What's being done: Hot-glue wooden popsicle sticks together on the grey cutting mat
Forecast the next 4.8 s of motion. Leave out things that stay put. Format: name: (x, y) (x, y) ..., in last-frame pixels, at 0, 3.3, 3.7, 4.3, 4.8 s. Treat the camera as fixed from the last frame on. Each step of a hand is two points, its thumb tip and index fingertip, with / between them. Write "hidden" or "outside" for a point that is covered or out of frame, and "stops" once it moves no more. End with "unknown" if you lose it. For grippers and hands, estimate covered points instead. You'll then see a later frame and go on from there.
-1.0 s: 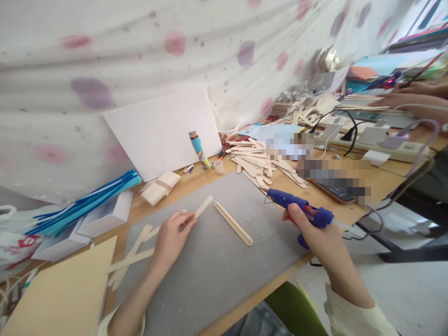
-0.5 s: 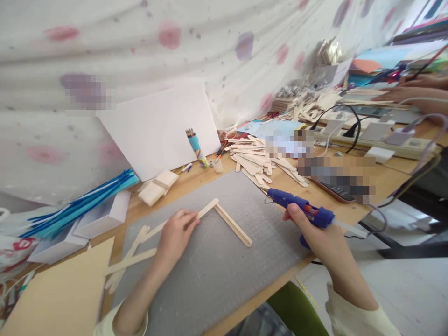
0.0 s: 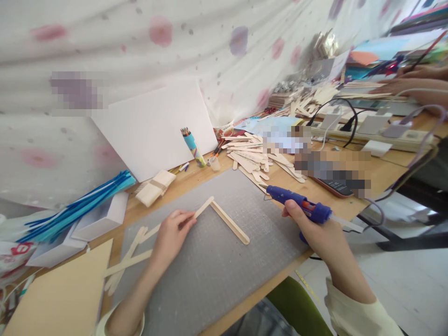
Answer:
blue hot glue gun: (300, 204) (298, 195) (291, 199) stops
wide wooden popsicle stick: (129, 263) (138, 298) (156, 297) (146, 323) (157, 309)
left hand: (196, 217)/(198, 217) (120, 307)/(121, 287) (141, 310)/(144, 286) outside/(133, 306) (135, 331)/(142, 307)
right hand: (284, 199)/(286, 216) (280, 191)/(293, 199) unknown

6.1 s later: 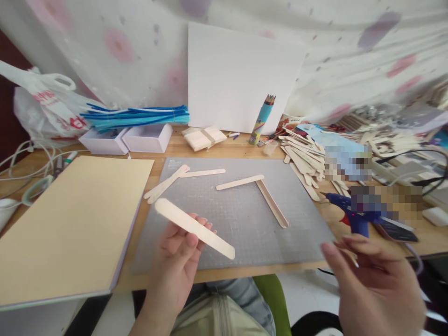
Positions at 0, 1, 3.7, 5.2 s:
blue hot glue gun: (356, 211) (356, 211) (360, 213) (323, 253)
wide wooden popsicle stick: (195, 229) (230, 245) hidden (250, 241)
left hand: (199, 229)/(194, 217) (243, 247)/(228, 233) unknown
right hand: (319, 245)/(344, 245) (248, 256)/(245, 271) (341, 214)/(347, 226) (321, 262)/(288, 260)

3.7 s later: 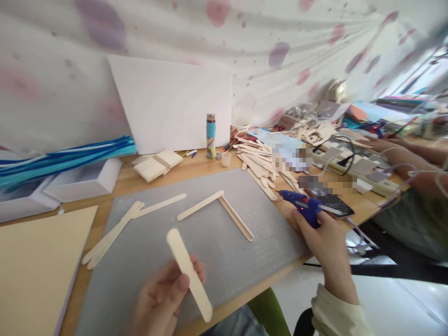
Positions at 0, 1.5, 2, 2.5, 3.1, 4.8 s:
blue hot glue gun: (305, 205) (268, 276) (264, 276) (301, 231) (321, 206) (324, 210)
wide wooden popsicle stick: hidden (202, 286) (201, 288) (216, 263) (232, 248) (230, 247)
right hand: (293, 210)/(301, 219) (263, 292)/(247, 290) (248, 284)/(248, 290) unknown

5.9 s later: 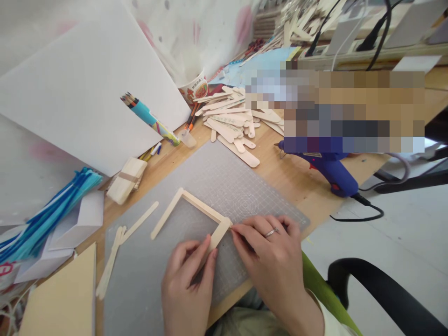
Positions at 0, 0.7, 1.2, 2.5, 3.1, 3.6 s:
wide wooden popsicle stick: (211, 245) (213, 246) (206, 246) (200, 251) stops
left hand: (212, 251)/(212, 238) (210, 251)/(213, 240) (204, 254)/(207, 239) (140, 238)/(149, 229) (164, 226)/(170, 212) (116, 252)/(114, 248)
right hand: (238, 224)/(233, 233) (235, 226)/(232, 231) (225, 231)/(220, 229) (227, 248)/(216, 243) (212, 252)/(194, 245) (209, 263)/(199, 255)

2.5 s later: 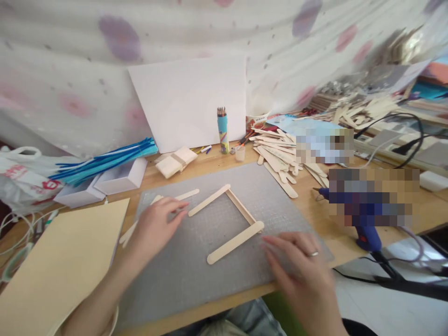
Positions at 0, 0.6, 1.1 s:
left hand: (187, 210)/(192, 207) (201, 211)/(210, 202) (146, 214)/(144, 210)
right hand: (269, 246)/(262, 239) (244, 248)/(230, 235) (241, 256)/(236, 245)

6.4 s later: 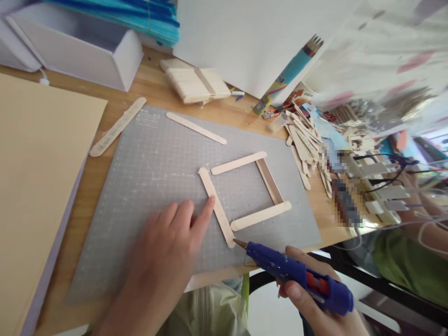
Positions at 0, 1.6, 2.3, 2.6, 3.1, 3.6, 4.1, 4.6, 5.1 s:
blue hot glue gun: (298, 275) (379, 257) (347, 212) stops
wooden popsicle stick: (217, 207) (217, 207) (217, 207) (217, 207) (217, 207) (217, 207) (217, 207) (224, 199) (222, 200)
left hand: (184, 220)/(212, 200) (183, 223)/(210, 202) (179, 221)/(211, 200) (183, 214)/(215, 198) (182, 212)/(215, 198) (184, 212)/(218, 197) (210, 219)/(219, 195) (218, 216)/(222, 191) (213, 207)/(226, 191)
right hand: (285, 281)/(277, 277) (358, 244)/(341, 246) (258, 180)/(242, 167) (233, 171)/(228, 171) (228, 170)/(223, 167) (232, 173)/(228, 164) (254, 218)/(249, 220) (256, 225)/(249, 228) (298, 182)/(289, 180)

